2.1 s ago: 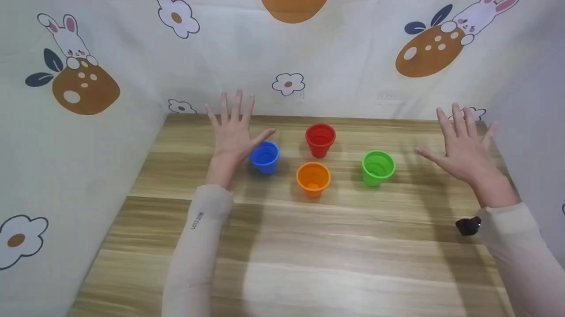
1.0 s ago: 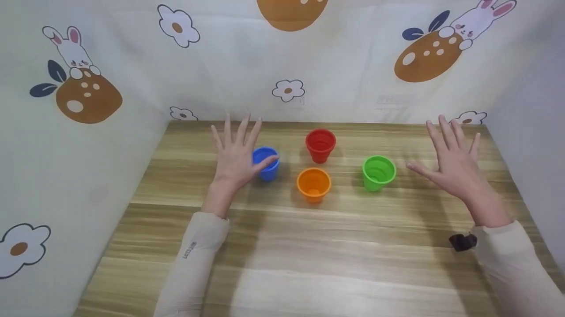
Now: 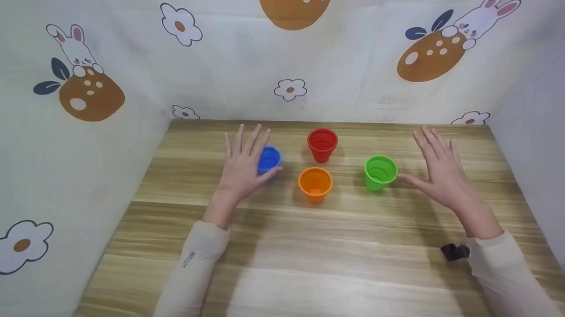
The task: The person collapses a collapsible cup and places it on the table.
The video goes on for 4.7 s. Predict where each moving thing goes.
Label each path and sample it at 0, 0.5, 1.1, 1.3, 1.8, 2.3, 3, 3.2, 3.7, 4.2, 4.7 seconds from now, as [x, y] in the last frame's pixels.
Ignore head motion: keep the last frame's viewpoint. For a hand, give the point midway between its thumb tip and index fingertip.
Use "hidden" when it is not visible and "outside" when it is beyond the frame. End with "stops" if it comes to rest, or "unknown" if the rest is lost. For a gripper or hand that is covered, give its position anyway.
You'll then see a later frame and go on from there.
left hand: [272, 152] [277, 157] [279, 161] [280, 163] [283, 171] [291, 174] [296, 178] [297, 178] [301, 181] [303, 183] [306, 183]
right hand: [403, 157] [398, 161] [391, 166] [388, 166] [380, 171] [374, 175] [363, 177] [358, 178] [349, 181] [341, 184] [332, 186]

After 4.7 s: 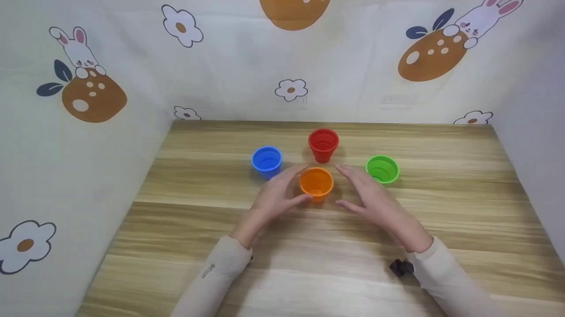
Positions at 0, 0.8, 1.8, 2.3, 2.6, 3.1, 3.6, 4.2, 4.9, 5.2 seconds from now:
orange collapsible cup: [316, 185] [316, 185] [319, 184] [320, 185] [321, 186] [323, 188] [324, 191] [323, 196] stops
left hand: [307, 183] [307, 185] [308, 184] [310, 185] [311, 186] [313, 188] [314, 187] [314, 186] [314, 187] [317, 190]

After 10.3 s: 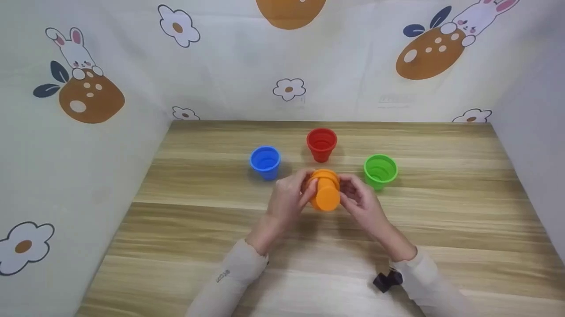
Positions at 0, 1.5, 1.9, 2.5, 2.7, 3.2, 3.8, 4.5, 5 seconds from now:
orange collapsible cup: [325, 190] [330, 199] [329, 195] [328, 190] [328, 190] [329, 190] [333, 192] [337, 194] [333, 201]
left hand: [314, 179] [325, 187] [321, 183] [317, 177] [317, 177] [318, 178] [321, 183] [322, 187] [329, 188]
right hand: [331, 189] [334, 190] [337, 188] [337, 187] [338, 187] [339, 187] [340, 186] [342, 185] [336, 190]

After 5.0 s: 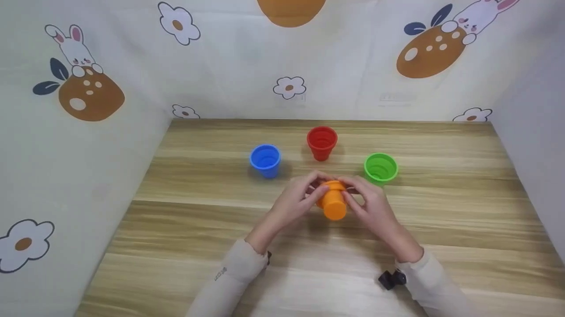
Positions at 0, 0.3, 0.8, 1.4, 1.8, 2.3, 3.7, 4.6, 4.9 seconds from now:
left hand: [329, 186] [325, 183] [319, 179] [321, 180] [320, 181] [318, 180] [325, 192] [321, 186] [321, 186]

